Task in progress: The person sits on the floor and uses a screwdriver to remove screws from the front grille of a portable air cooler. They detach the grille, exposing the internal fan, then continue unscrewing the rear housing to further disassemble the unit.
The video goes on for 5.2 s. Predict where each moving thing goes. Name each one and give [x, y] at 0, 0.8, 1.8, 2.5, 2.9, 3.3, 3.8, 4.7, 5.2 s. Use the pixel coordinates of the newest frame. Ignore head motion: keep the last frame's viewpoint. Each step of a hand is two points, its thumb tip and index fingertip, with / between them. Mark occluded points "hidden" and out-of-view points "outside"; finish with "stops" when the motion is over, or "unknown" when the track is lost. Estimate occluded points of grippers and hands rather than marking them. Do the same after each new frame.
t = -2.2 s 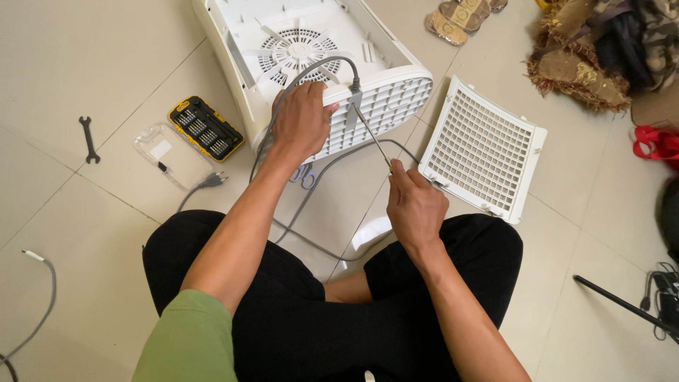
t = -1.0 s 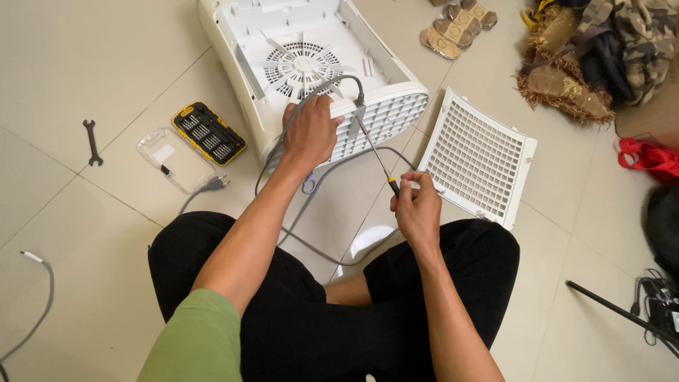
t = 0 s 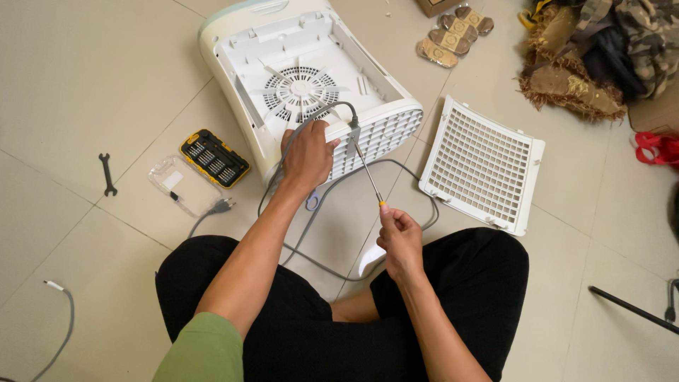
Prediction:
yellow and black screwdriver: [375, 188] [378, 193] [376, 195] [376, 192] [377, 194] [379, 200] [383, 199] [390, 185] [352, 190]
white air cooler body: [308, 95] [308, 100] [307, 103] [306, 104] [323, 102] [323, 102] [323, 102] [323, 102] [325, 113]
gray plastic cord cover strip: [352, 143] [352, 143] [352, 143] [352, 143] [352, 143] [352, 143] [352, 143] [352, 143] [352, 157]
left hand: [336, 140]/[327, 129] [338, 146]/[328, 134] [335, 150]/[326, 138] [335, 151]/[324, 134] [345, 154]/[348, 155] [342, 152]/[347, 154] [343, 171]/[348, 176] [363, 187]/[358, 180] [325, 167]/[321, 141]
right hand: [389, 207]/[381, 217] [393, 207]/[384, 219] [395, 209]/[385, 211] [384, 212]/[384, 205] [386, 210]/[382, 209] [378, 216]/[377, 226] [381, 214]/[388, 225] [376, 187]/[368, 187] [355, 173]/[350, 169]

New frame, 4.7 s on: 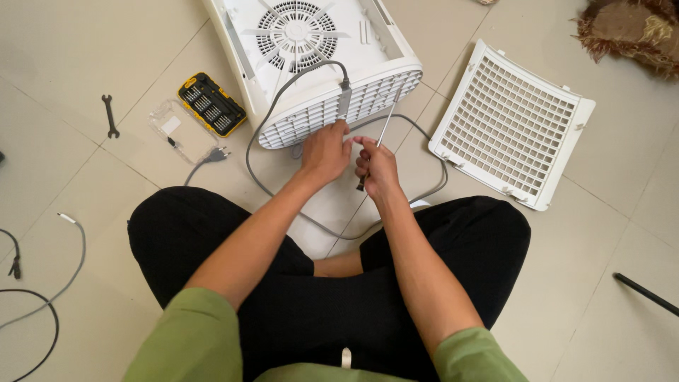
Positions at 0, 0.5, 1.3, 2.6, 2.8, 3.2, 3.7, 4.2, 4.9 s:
yellow and black screwdriver: [380, 139] [345, 142] [348, 101] [382, 110] [405, 114] [384, 153] [377, 152] [382, 161] [382, 161]
white air cooler body: [310, 51] [308, 52] [302, 46] [303, 49] [305, 54] [305, 61] [301, 48] [305, 19] [300, 6]
gray plastic cord cover strip: [344, 105] [347, 105] [343, 102] [347, 158] stops
left hand: [349, 140]/[344, 132] [301, 117]/[295, 87] [298, 115]/[294, 90] [296, 113]/[292, 88] [297, 114]/[292, 89] [298, 117]/[293, 93] [297, 113]/[292, 90] outside/[197, 12] [243, 43]/[228, 43]
right hand: [366, 140]/[358, 139] [350, 122]/[345, 117] [345, 101]/[347, 86] [378, 115]/[381, 133] [397, 120]/[391, 132] [389, 160]/[389, 159] [383, 153]/[388, 150] [400, 27]/[425, 16] [385, 33]/[388, 12]

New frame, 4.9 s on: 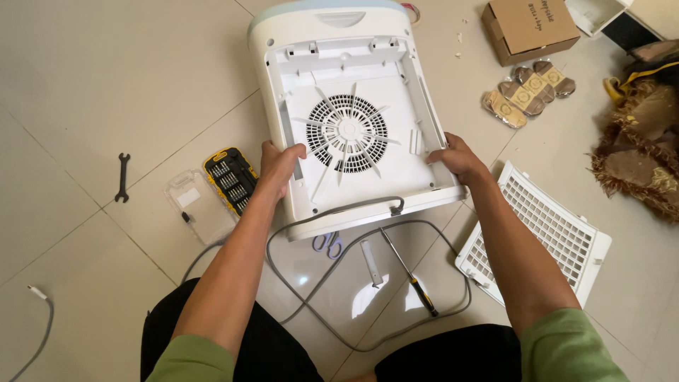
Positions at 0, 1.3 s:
white air cooler body: [352, 122] [376, 150]
left hand: [303, 155]/[284, 147] [316, 160]/[277, 117]
right hand: [428, 161]/[430, 141] [320, 258]/[321, 235]

